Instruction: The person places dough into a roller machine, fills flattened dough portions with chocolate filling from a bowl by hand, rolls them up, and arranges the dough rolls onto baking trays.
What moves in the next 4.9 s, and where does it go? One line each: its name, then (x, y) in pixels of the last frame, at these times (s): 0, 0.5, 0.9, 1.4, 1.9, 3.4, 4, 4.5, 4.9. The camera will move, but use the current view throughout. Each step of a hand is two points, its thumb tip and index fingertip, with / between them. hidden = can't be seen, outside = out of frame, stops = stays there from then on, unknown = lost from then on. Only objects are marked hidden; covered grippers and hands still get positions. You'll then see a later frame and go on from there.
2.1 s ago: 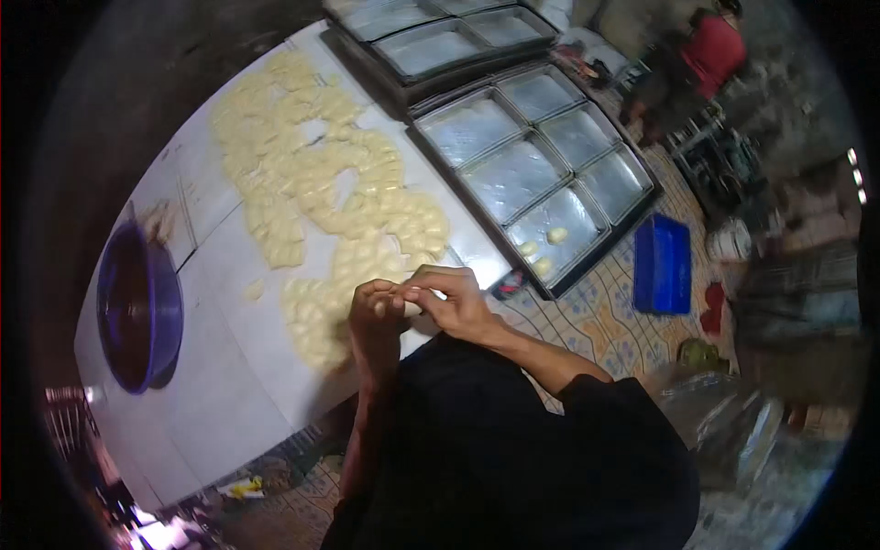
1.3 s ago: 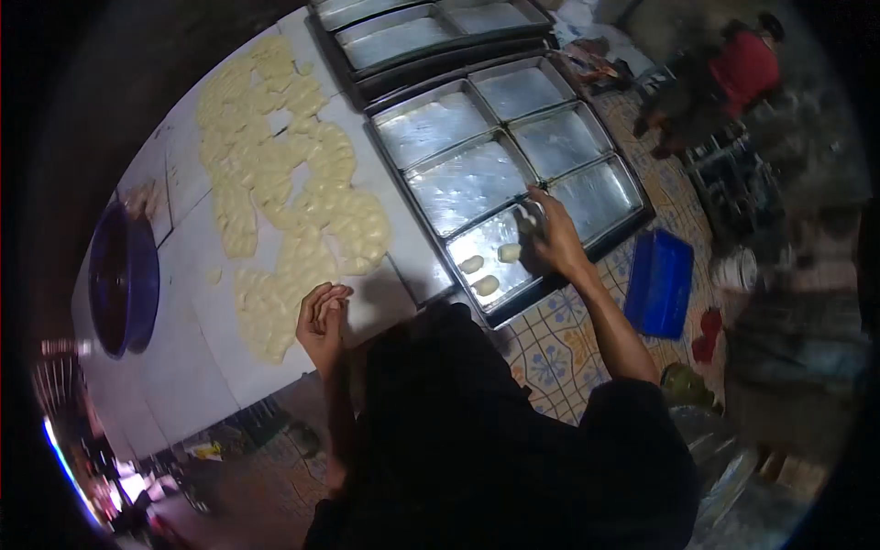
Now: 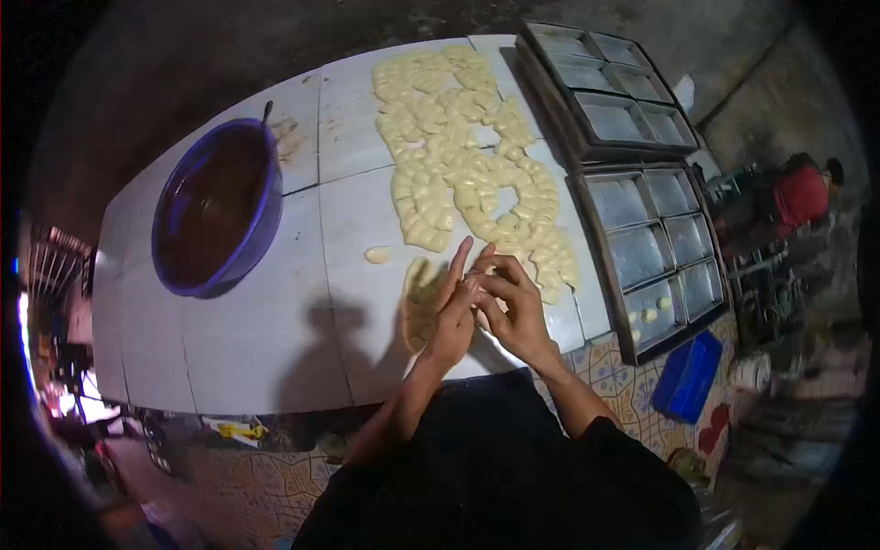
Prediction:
filled dough roll: (474, 286) (347, 295) (257, 143) (245, 171) (260, 213) (647, 338) hidden hidden hidden
left hand: (467, 278)/(466, 242) (310, 296)/(320, 291) (263, 134)/(264, 137) (230, 149)/(245, 161) (235, 181)/(259, 196) (677, 341)/(680, 324) (663, 304)/(673, 294) (666, 302)/(670, 294) (657, 312)/(660, 305)
right hand: (482, 294)/(479, 270) (294, 305)/(295, 279) (322, 237)/(328, 202) (328, 247)/(333, 231) (330, 247)/(330, 235) (660, 342)/(654, 323) (678, 325)/(675, 316) (671, 321)/(671, 312) (679, 296)/(676, 296)

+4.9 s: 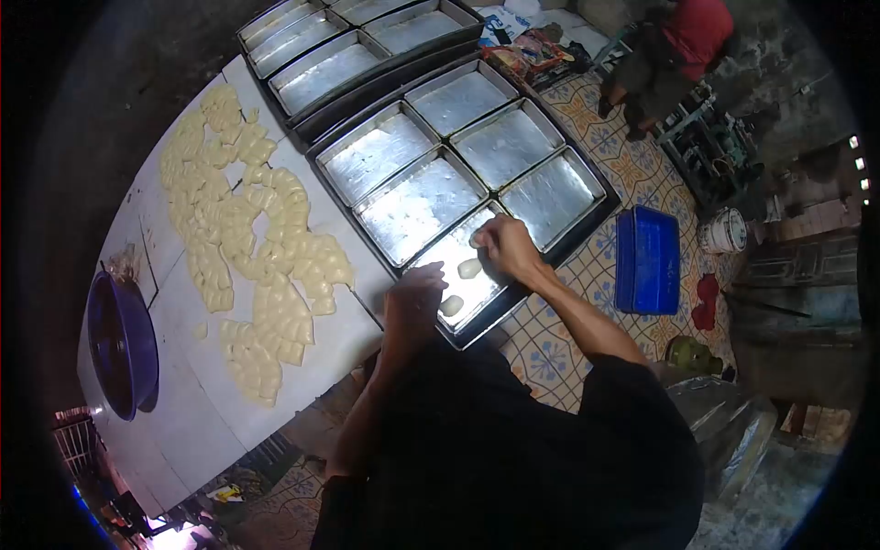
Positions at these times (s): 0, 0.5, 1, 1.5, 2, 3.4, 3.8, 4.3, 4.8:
filled dough roll: (478, 239) (504, 258) (503, 260) (503, 261) (502, 263) stops
filled dough roll: hidden (440, 286) (483, 262) (478, 241) stops
left hand: (438, 282)/(442, 270) (439, 295)/(436, 288) (422, 291)/(413, 270) (356, 304)/(349, 291) (330, 339)/(328, 332) (446, 292)/(442, 286) (469, 316)/(464, 306) (449, 326)/(445, 319) (353, 350)/(353, 347)
right hand: (487, 237)/(485, 237) (448, 280)/(443, 270) (493, 267)/(474, 237) (494, 249)/(480, 235) (501, 303)/(493, 298) (479, 287)/(468, 278) (489, 249)/(479, 244) (464, 302)/(448, 292) (433, 294)/(429, 275)

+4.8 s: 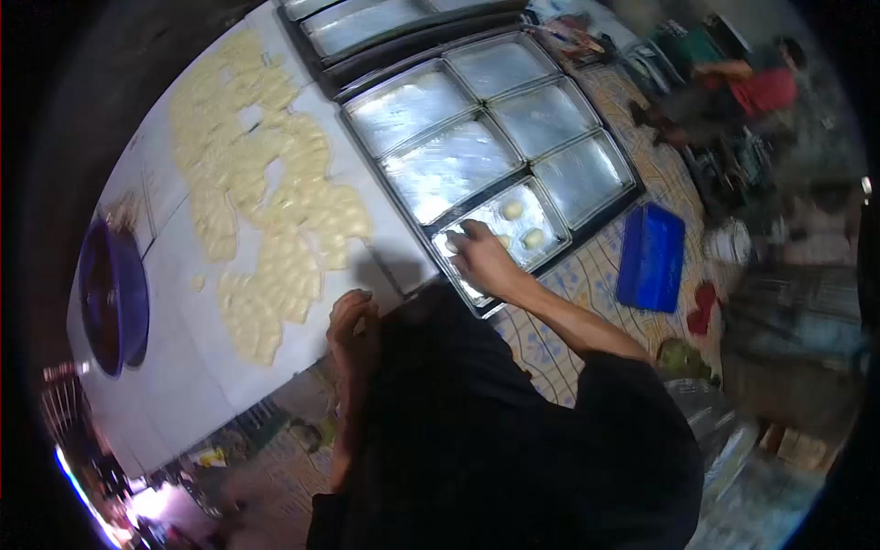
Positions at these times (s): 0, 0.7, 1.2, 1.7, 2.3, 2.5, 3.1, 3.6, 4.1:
filled dough roll: hidden (352, 284) (254, 315) (179, 364) (134, 288) (138, 293) (180, 322) (259, 329) (349, 295)
left hand: (369, 310)/(370, 307) (328, 280)/(338, 245) (219, 330)/(229, 297) (165, 368)/(165, 365) (109, 268)/(128, 284) (114, 274)/(132, 290) (164, 341)/(161, 321) (241, 338)/(242, 338) (265, 315)/(250, 289)
right hand: (459, 258)/(456, 238) (348, 291)/(353, 284) (227, 350)/(215, 332) (138, 382)/(149, 369) (136, 310)/(148, 277) (142, 311)/(151, 283) (174, 339)/(162, 327) (241, 341)/(239, 325) (344, 308)/(335, 293)

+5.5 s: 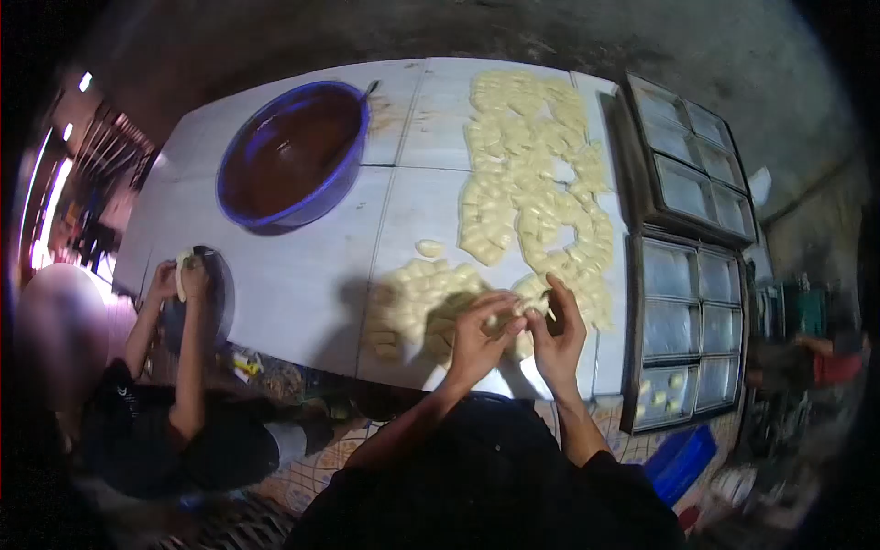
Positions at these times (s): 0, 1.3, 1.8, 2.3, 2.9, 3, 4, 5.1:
filled dough roll: hidden (568, 369) (568, 369) (568, 369) hidden hidden (566, 365) (646, 341)
filled dough roll: (529, 311) (435, 237) (503, 310) (534, 368) (555, 372) (577, 384) (650, 315) (650, 315)
left hand: (519, 320)/(512, 294) (362, 180)/(413, 204) (503, 326)/(501, 296) (541, 369)/(539, 367) (585, 383)/(598, 346) (601, 386)/(615, 345) (540, 357)/(542, 354) (576, 327)/(595, 306)
right hand: (527, 312)/(533, 291) (461, 250)/(457, 239) (518, 325)/(516, 310) (536, 375)/(550, 360) (581, 376)/(587, 347) (599, 388)/(598, 355) (569, 386)/(566, 368) (580, 336)/(587, 332)

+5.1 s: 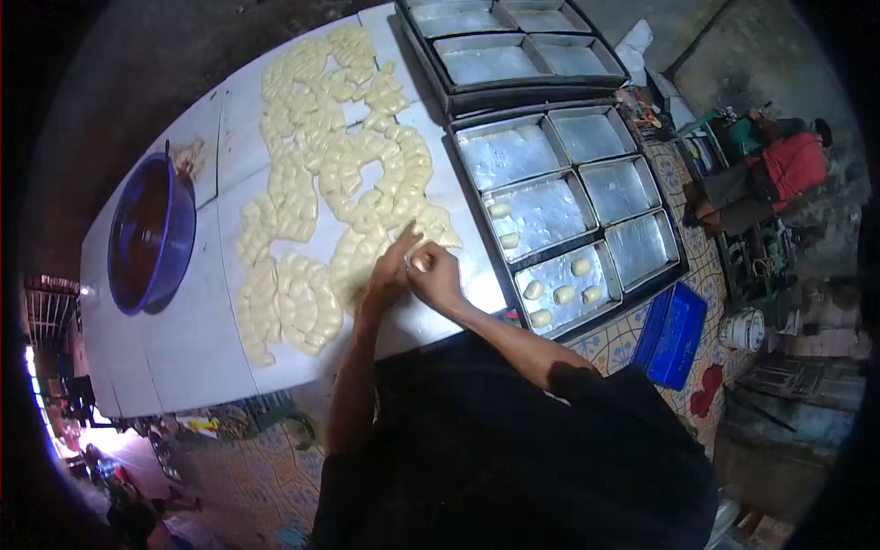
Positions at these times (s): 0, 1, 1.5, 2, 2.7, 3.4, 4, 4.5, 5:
filled dough roll: (421, 258) (205, 313) (151, 236) (155, 249) (233, 286) (527, 213) (535, 222) stops
filled dough roll: hidden hidden hidden hidden hidden hidden hidden (444, 251) (294, 258)
left hand: (405, 262)/(416, 231) (205, 314)/(206, 306) (128, 250)/(154, 231) (138, 240)/(163, 237) (232, 289)/(237, 284) (392, 244)/(389, 228) (364, 267)/(364, 257) (424, 246)/(435, 204) (296, 250)/(310, 219)
right hand: (414, 269)/(420, 261) (199, 295)/(198, 289) (176, 268)/(196, 237) (199, 257)/(207, 242) (233, 288)/(228, 281) (528, 227)/(522, 193) (535, 221)/(531, 197) (445, 259)/(461, 252) (318, 281)/(297, 254)

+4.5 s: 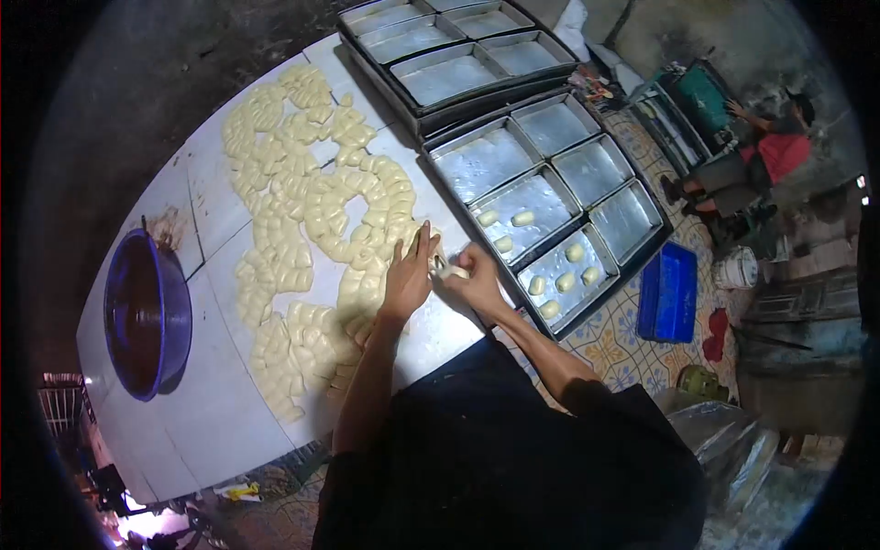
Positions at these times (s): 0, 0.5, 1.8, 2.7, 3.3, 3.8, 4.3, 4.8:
filled dough roll: (448, 269) (316, 310) (170, 324) (249, 354) (449, 329) (530, 195) stops
flat dough piece: hidden hidden hidden hidden hidden hidden (429, 251) (510, 239)
left hand: (425, 268)/(428, 227) (311, 302)/(317, 269) (150, 290)/(173, 311) (253, 362)/(253, 351) (416, 331)/(410, 303) (391, 304)/(384, 294) (399, 277)/(398, 257) (417, 265)/(408, 226)
right hand: (450, 277)/(464, 266) (346, 328)/(319, 307) (201, 346)/(208, 307) (255, 352)/(245, 341) (444, 322)/(413, 293) (539, 199)/(528, 189) (465, 245)/(456, 235) (507, 240)/(512, 222)

